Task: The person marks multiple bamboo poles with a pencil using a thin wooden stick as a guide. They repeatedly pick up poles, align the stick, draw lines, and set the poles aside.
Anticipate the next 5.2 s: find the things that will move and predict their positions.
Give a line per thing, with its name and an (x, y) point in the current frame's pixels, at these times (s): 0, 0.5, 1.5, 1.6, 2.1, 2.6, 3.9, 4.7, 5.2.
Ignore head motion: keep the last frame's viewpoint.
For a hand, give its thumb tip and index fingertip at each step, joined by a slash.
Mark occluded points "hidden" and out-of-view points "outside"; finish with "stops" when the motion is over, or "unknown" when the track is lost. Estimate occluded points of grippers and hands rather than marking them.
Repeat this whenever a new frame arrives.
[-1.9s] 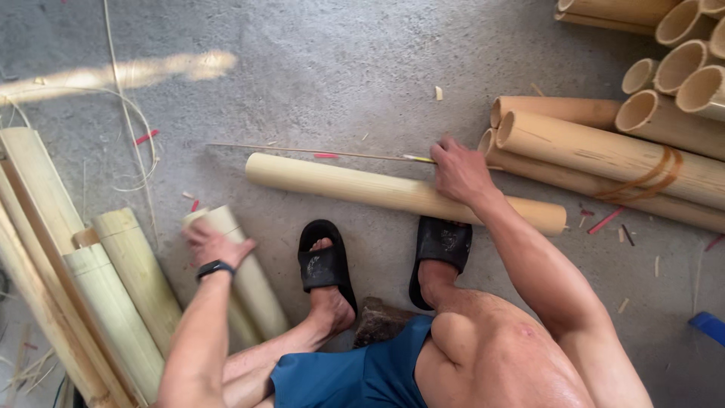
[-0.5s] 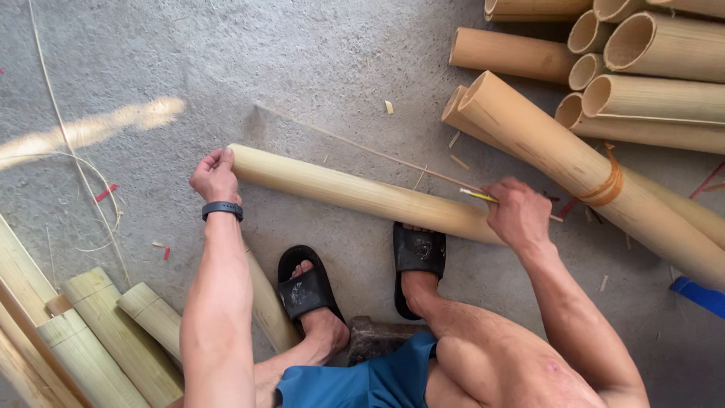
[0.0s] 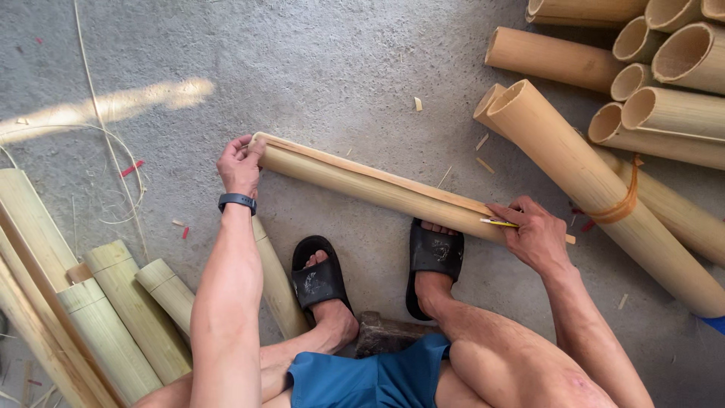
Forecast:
yellow and black pencil: (501, 223) (463, 219) (466, 184) (454, 186) (450, 177) (459, 178) (467, 201) stops
thin wooden guide stick: (412, 186) (412, 183) (302, 199) (297, 201) (291, 198) (290, 173) (273, 157) stops
pale cream bamboo pole: (391, 193) (404, 194) (300, 199) (296, 201) (293, 198) (292, 196) (297, 208) (296, 210) (302, 208)
left hand: (258, 140)/(251, 138) (253, 142)/(246, 141) (315, 216)/(322, 180) (315, 216)/(322, 181) (316, 213)/(323, 181) (331, 172)/(327, 165) (420, 220)/(427, 215) (432, 237)/(442, 228) (456, 255)/(479, 246)
right hand: (507, 224)/(489, 206) (457, 232)/(467, 194) (442, 179)/(432, 190) (429, 188)/(426, 190) (422, 185)/(429, 186) (427, 183)/(433, 185) (433, 204)/(443, 205) (432, 205)/(444, 206) (440, 201)/(445, 205)

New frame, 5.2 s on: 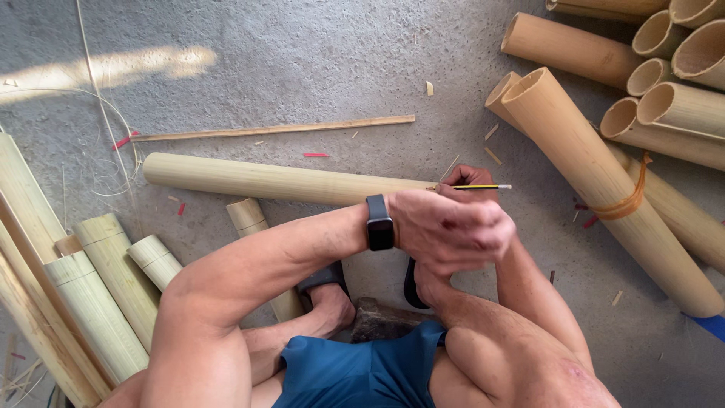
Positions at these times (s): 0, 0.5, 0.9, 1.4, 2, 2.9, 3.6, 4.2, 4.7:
left hand: (460, 243)/(485, 235) (411, 181)/(421, 171) (416, 199)/(429, 180) (384, 211)/(391, 176) stops

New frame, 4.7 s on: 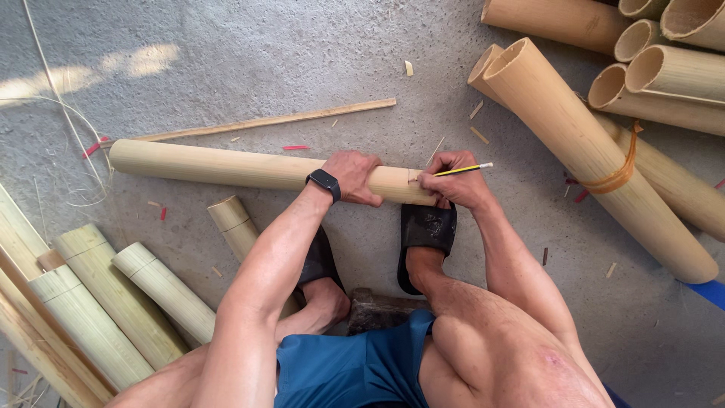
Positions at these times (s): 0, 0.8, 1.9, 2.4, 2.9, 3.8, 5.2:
yellow and black pencil: (453, 171) (448, 182) (514, 168) (527, 132) (453, 139) (380, 115) (430, 158)
thin wooden guide stick: (250, 124) (250, 124) (250, 124) (250, 124) (250, 124) (294, 114) (341, 150)
pale cream bamboo pole: (273, 172) (270, 167) (166, 275) stops
tan and pale bamboo pole: (604, 163) (604, 163) (604, 163) (570, 157) (369, 137) (302, 162) (343, 160)
left hand: (379, 202)/(376, 166) (379, 203)/(376, 167) (221, 178)/(201, 175) (445, 114)/(492, 83) (282, 143)/(302, 110) (158, 159)/(128, 161) (168, 139)/(155, 138)
right hand: (422, 179)/(428, 181) (417, 187)/(425, 190) (499, 138)/(490, 152) (511, 161)/(541, 125) (446, 131)/(452, 128) (408, 124)/(388, 109) (428, 163)/(426, 153)

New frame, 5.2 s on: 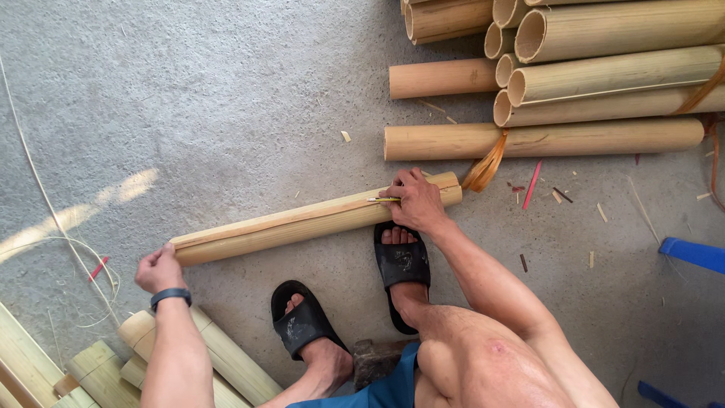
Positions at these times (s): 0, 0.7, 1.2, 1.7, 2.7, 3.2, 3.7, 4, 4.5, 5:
yellow and black pencil: (386, 199) (417, 182) (406, 206) stops
thin wooden guide stick: (314, 213) (280, 230) (251, 253) (246, 255) (232, 221) stops
tan and pale bamboo pole: (317, 221) (280, 232) (248, 252) stops
left hand: (170, 245)/(160, 247) (312, 243)/(311, 207) (284, 263)/(281, 229) (284, 261)/(280, 226) (342, 256)/(331, 224) stops
right hand: (386, 204)/(382, 197) (412, 187)/(401, 190) (378, 219)/(381, 218) (375, 219)/(382, 219) stops

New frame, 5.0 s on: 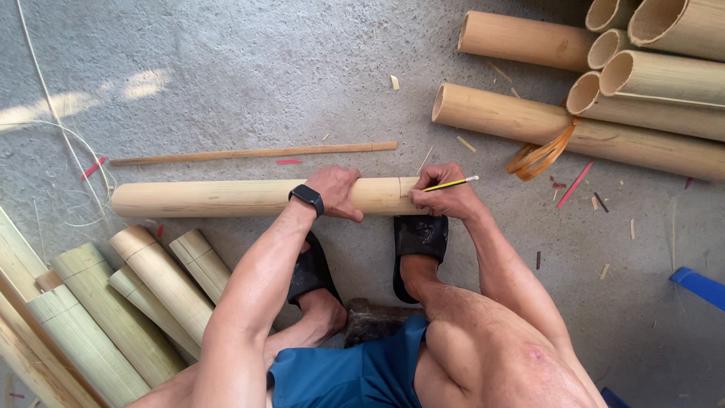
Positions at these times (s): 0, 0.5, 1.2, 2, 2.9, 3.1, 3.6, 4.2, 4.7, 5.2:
yellow and black pencil: (442, 185) (446, 184) (446, 179) (443, 183) (517, 125) (510, 120) (369, 160) (376, 129) (372, 134) (448, 142)
thin wooden guide stick: (254, 153) (254, 153) (254, 153) (254, 153) (254, 153) (254, 153) (254, 153) (254, 153) (268, 150) (311, 149)
tan and pale bamboo pole: (271, 198) (270, 196) (272, 191) (269, 186) (119, 239) (135, 320) (149, 334) stops
orange-tan bamboo pole: (582, 135) (582, 135) (582, 135) (582, 135) (582, 135) (586, 138) (468, 169) (349, 172) (344, 172) (339, 170)
left hand: (358, 217)/(355, 180) (360, 215)/(355, 179) (361, 211)/(358, 172) (362, 214)/(364, 170) (157, 221)/(106, 209) (154, 306)/(120, 310) (319, 196)/(321, 129) (206, 191)/(206, 157) (197, 172)/(171, 167) (188, 175)/(174, 167)
right hand: (412, 192)/(419, 195) (412, 189)/(420, 192) (414, 186)/(422, 188) (411, 187)/(419, 190) (515, 119)/(520, 112) (507, 139)/(523, 103) (383, 183)/(386, 147) (388, 145)/(388, 133) (391, 143)/(388, 138) (455, 146)/(441, 132)

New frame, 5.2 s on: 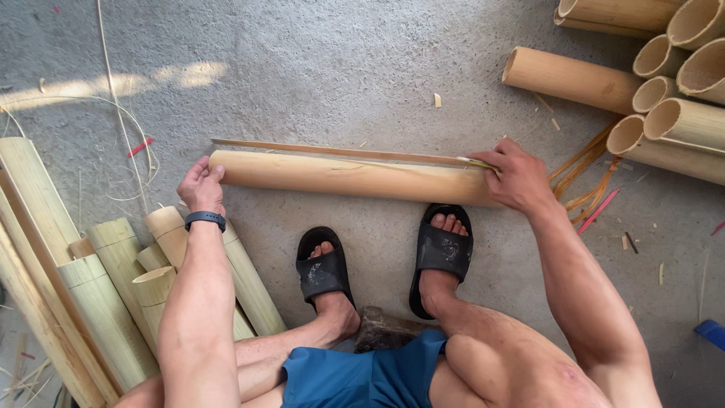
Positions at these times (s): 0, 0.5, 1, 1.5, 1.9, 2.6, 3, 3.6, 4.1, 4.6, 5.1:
yellow and black pencil: (478, 163) (508, 193) (512, 193) (510, 193) (552, 200) (481, 168) (510, 175) (474, 196) (472, 195) (477, 200) (475, 195)
thin wooden guide stick: (357, 153) (365, 190) (361, 175) (361, 169) (370, 172) (321, 171) (308, 175) (299, 183) (295, 184) (296, 131) (296, 131)
orange-tan bamboo pole: (368, 178) (371, 177) (367, 175) (363, 175) (368, 179) (315, 170) (307, 176) (302, 182) (299, 182) (305, 180) (305, 193)
left hand: (221, 166)/(209, 156) (220, 156)/(210, 151) (221, 156)/(214, 153) (221, 153)/(212, 155) (215, 160)/(206, 158) (344, 184)/(331, 139) (378, 203)/(389, 169) (377, 212)/(387, 176) (378, 212)/(388, 174) (394, 215)/(394, 174) (389, 220)/(393, 182)
right hand: (485, 169)/(472, 153) (507, 197)/(493, 183) (500, 194)/(496, 180) (503, 192)/(501, 179) (531, 190)/(529, 191) (459, 176)/(469, 174) (489, 172)/(473, 182) (441, 196)/(448, 198) stops

